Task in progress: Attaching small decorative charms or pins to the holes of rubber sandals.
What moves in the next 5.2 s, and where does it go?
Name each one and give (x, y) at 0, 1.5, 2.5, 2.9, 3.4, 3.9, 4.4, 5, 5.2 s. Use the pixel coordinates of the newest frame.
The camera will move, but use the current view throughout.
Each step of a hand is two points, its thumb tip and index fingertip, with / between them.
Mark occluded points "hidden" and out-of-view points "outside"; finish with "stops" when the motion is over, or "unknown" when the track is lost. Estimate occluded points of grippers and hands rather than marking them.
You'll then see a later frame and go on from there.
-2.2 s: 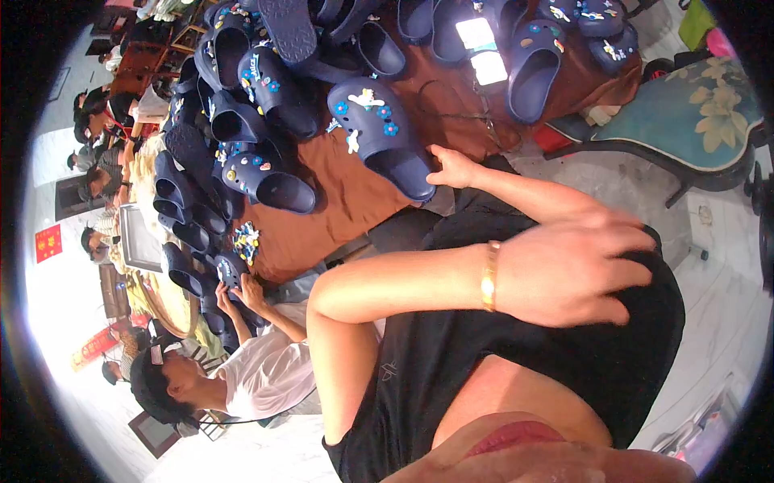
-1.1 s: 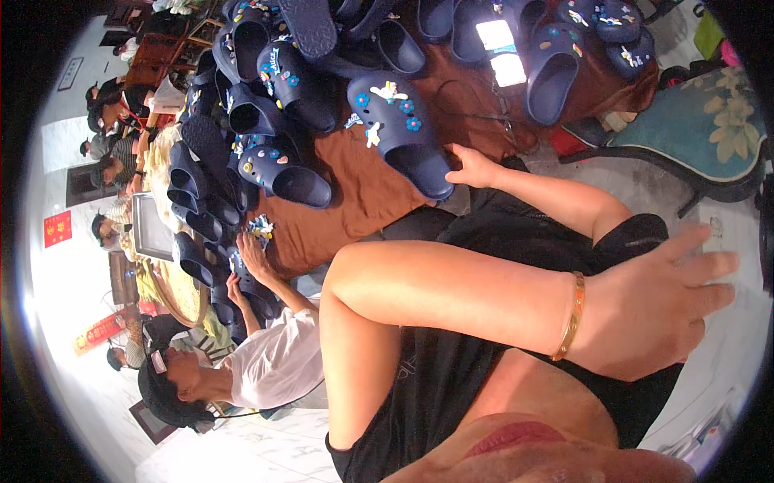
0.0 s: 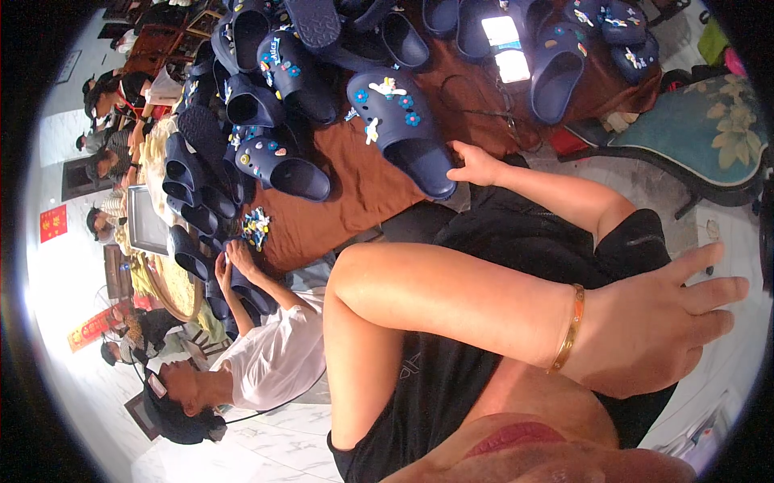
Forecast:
navy clog with white and blue flower charms: (400, 130) outside (524, 2) outside stops
navy clog with heart charm: (282, 167) (282, 167) (313, 173) (373, 158) (378, 155) (379, 163) (377, 159) stops
round yellow charm: (244, 158) (244, 158) (291, 146) (354, 128) (358, 124) (357, 127) (357, 130) (360, 124) (361, 121)
pink heart charm: (281, 152) (281, 152) (329, 180) (385, 162) (390, 157) (393, 159) (389, 157) stops
blue flower charm: (272, 145) (272, 145) (325, 161) (384, 147) (389, 143) (392, 146) (389, 144) stops
small blue and pink charm: hidden hidden (295, 170) (354, 147) (360, 142) stops
small round multicolored charm: hidden (239, 162) (316, 146) (377, 131) (380, 129) hidden hidden hidden hidden
left hand: (673, 374)/(682, 351) (442, 144)/(431, 114) (296, 197)/(305, 192) (359, 172)/(364, 169) (383, 174)/(385, 176) stops
right hand: (450, 174)/(446, 148) (525, 12)/(524, 15) (541, 34)/(559, 28) (536, 27)/(545, 22) (439, 90)/(431, 83) (370, 128)/(356, 129) (374, 130)/(361, 125) (368, 126)/(361, 121) (368, 129)/(367, 119)

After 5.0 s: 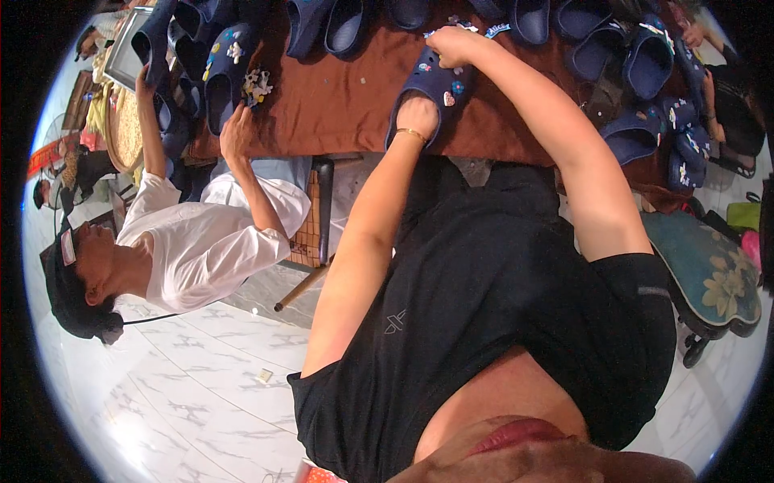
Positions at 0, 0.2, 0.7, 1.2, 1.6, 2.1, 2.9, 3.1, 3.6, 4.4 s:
round yellow charm: (446, 56) (448, 55) (477, 57) (503, 61) (522, 65) stops
pink heart charm: (449, 99) (447, 98) (446, 101) (449, 104) (452, 105) (452, 107) (450, 108) (452, 109) (449, 106) (456, 126)
blue flower charm: (457, 87) (456, 86) (457, 89) (457, 91) (460, 92) (461, 95) (461, 101) (462, 100) (486, 84) (488, 83)
small round multicolored charm: hidden hidden hidden (459, 74) (463, 75) (465, 81) hidden hidden hidden (504, 99)
right hand: (443, 61)/(440, 51) (444, 64)/(448, 54) (422, 74)/(415, 66) (484, 58)/(484, 56) (474, 67)/(466, 52) (467, 82)/(462, 70) (464, 107)/(461, 93) (463, 107)/(464, 92) (483, 90)/(485, 79) (454, 121)/(459, 111)

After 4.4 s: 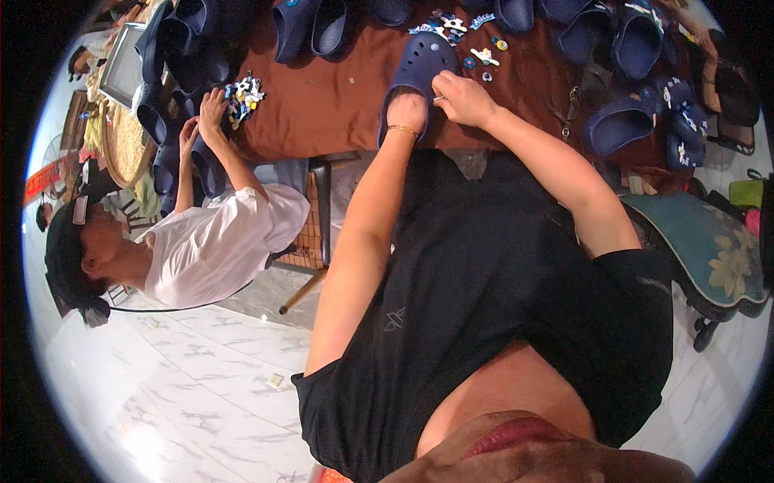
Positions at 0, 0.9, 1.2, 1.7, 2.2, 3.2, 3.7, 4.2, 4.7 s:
pink heart charm: (438, 100) hidden hidden (447, 85) hidden hidden hidden hidden hidden
right hand: (439, 102)/(442, 92) (438, 89)/(456, 88) (438, 83)/(454, 89) (454, 82)/(450, 93) (473, 39)/(466, 28) (437, 56)/(429, 45) (432, 47)/(434, 45) (432, 44)/(433, 42) (441, 53)/(449, 48)

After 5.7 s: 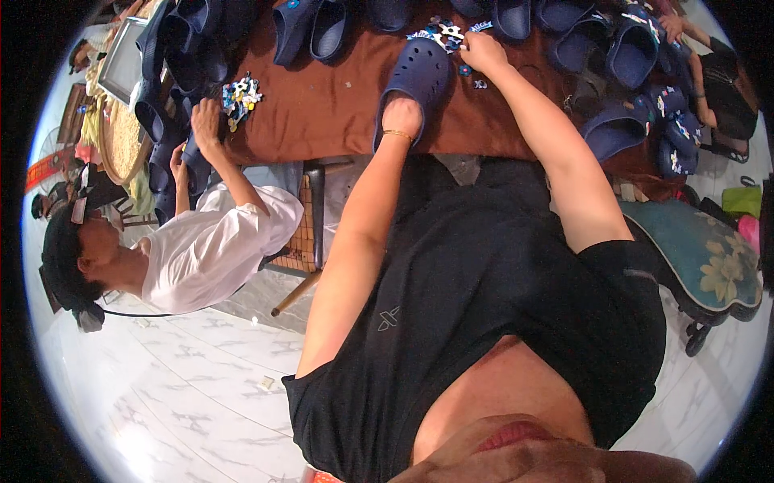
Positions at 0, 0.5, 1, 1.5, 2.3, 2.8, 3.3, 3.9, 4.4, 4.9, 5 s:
navy clog with heart charm: (412, 89) (413, 90) (415, 90) (414, 92) (417, 93) (408, 97) (421, 89) (423, 86) stops
round yellow charm: (497, 53) (497, 53) (497, 53) hidden hidden (502, 50) (472, 58) (432, 71) stops
left hand: (412, 106)/(411, 113) (416, 107)/(414, 114) (418, 106)/(415, 115) (418, 109)/(416, 116) (433, 79)/(432, 83) (439, 65)/(436, 65) (434, 88)/(434, 85) (436, 95)/(433, 96) (437, 97)/(434, 99) (441, 95)/(440, 97) (441, 94)/(441, 97)
right hand: (463, 50)/(467, 45) (434, 49)/(437, 53) (428, 52)/(442, 55) (432, 57)/(441, 40) (495, 48)/(501, 44) (502, 50)/(509, 47) (478, 53)/(483, 49) (446, 62)/(450, 55) stops

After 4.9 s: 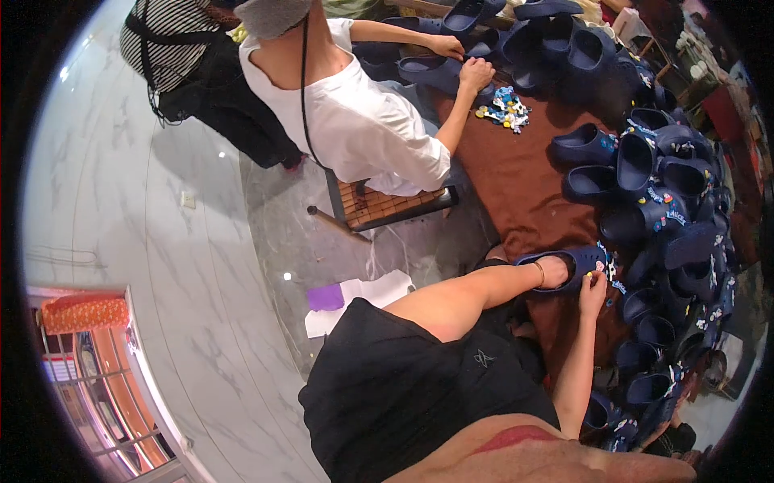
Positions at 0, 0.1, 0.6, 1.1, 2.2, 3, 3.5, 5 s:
round yellow charm: (589, 274) (592, 273) (589, 273) (589, 273) (589, 277) (591, 250) (583, 255) (584, 251)
right hand: (588, 277)/(594, 275) (588, 278)/(595, 275) (587, 278)/(594, 274) (587, 278)/(594, 275) (587, 278)/(594, 273) (589, 254)/(593, 251) (587, 261)/(586, 258) (586, 258)/(587, 251)

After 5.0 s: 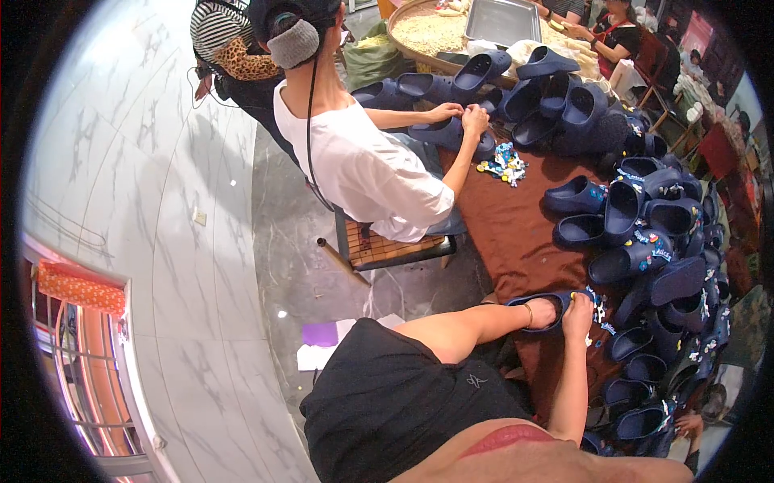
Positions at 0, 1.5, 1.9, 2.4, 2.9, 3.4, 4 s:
left hand: (552, 323)/(547, 322) (551, 324)/(546, 322) (553, 323)/(549, 321) (549, 324)/(544, 323) (552, 323)/(548, 323) (548, 324)/(543, 322) (535, 316)/(529, 316)
right hand: (576, 304)/(577, 297) (574, 304)/(576, 295) (576, 305)/(578, 297) (576, 304)/(577, 296) (575, 304)/(578, 297) (574, 305)/(576, 298) (604, 328)/(603, 327)

